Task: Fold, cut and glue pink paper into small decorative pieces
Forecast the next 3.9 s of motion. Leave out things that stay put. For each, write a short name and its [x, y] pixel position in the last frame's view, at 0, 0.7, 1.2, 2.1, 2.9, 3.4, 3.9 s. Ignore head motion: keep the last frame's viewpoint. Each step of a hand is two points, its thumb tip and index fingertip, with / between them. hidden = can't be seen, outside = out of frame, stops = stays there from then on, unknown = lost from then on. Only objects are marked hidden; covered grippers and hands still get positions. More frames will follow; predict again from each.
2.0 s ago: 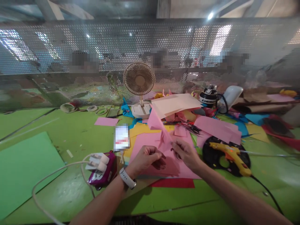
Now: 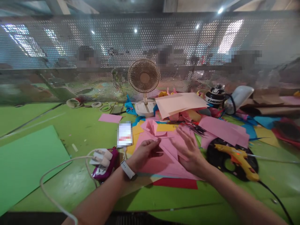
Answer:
left hand: [160, 140]/[161, 145] [163, 144]/[163, 146] [164, 146]/[165, 149] [164, 149]/[163, 148] [163, 145]/[162, 146] stops
right hand: [180, 152]/[169, 143] [174, 163]/[161, 162] [170, 158]/[167, 156] [167, 156]/[163, 153] [168, 152]/[166, 152] [168, 149]/[167, 148] [170, 147]/[166, 145]

